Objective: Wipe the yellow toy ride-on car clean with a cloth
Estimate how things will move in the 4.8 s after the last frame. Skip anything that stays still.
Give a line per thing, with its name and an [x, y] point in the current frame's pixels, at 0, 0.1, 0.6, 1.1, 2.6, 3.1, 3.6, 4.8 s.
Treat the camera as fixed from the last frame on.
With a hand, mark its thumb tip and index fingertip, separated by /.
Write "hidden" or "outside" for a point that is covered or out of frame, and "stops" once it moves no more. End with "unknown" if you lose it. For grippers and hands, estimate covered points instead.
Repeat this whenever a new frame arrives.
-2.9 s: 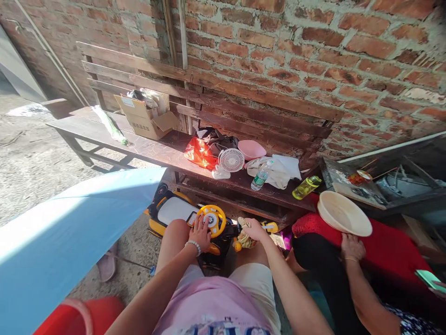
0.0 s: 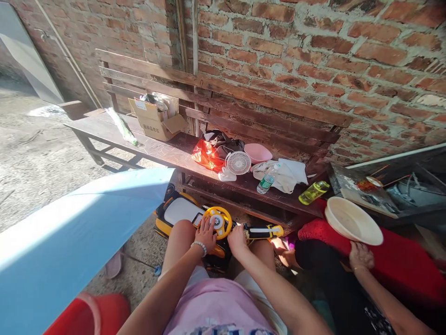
pale yellow cloth: [245, 234] [246, 240] [219, 253] hidden [243, 222] [236, 221] [234, 222] hidden
right hand: [230, 239]/[228, 232] [228, 240]/[225, 233] [225, 253]/[222, 245] [232, 241]/[232, 230] [243, 221]/[242, 215] [236, 219]/[236, 215] [236, 231]/[233, 222] unknown

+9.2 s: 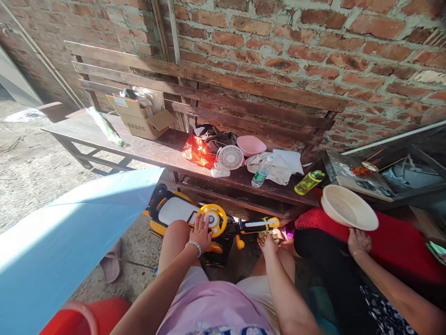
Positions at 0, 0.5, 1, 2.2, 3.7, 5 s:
pale yellow cloth: [267, 238] [248, 239] hidden hidden hidden hidden
right hand: [263, 228]/[266, 232] [235, 235]/[241, 238] unknown

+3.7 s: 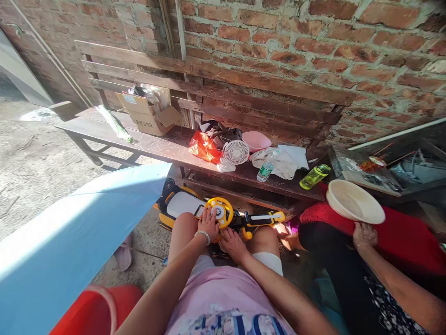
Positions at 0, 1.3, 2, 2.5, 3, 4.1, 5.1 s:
pale yellow cloth: hidden hidden [269, 214] [252, 207] [259, 208] [260, 208] [252, 218]
left hand: [222, 229]/[215, 208] [214, 225]/[211, 211] stops

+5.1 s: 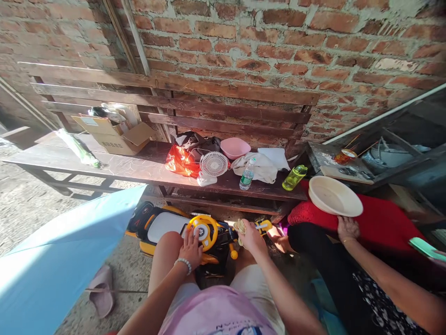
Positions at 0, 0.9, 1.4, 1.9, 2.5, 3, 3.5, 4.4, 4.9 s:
pale yellow cloth: [240, 230] hidden hidden [270, 239] [240, 243] [229, 224] [231, 221] [255, 221] [241, 223]
left hand: [199, 246]/[197, 229] [201, 246]/[197, 228] [200, 246]/[199, 229] [201, 246]/[199, 229] [200, 246]/[199, 230] [202, 247]/[199, 228] [200, 248]/[199, 229] [205, 241]/[206, 225] [206, 242]/[206, 225]

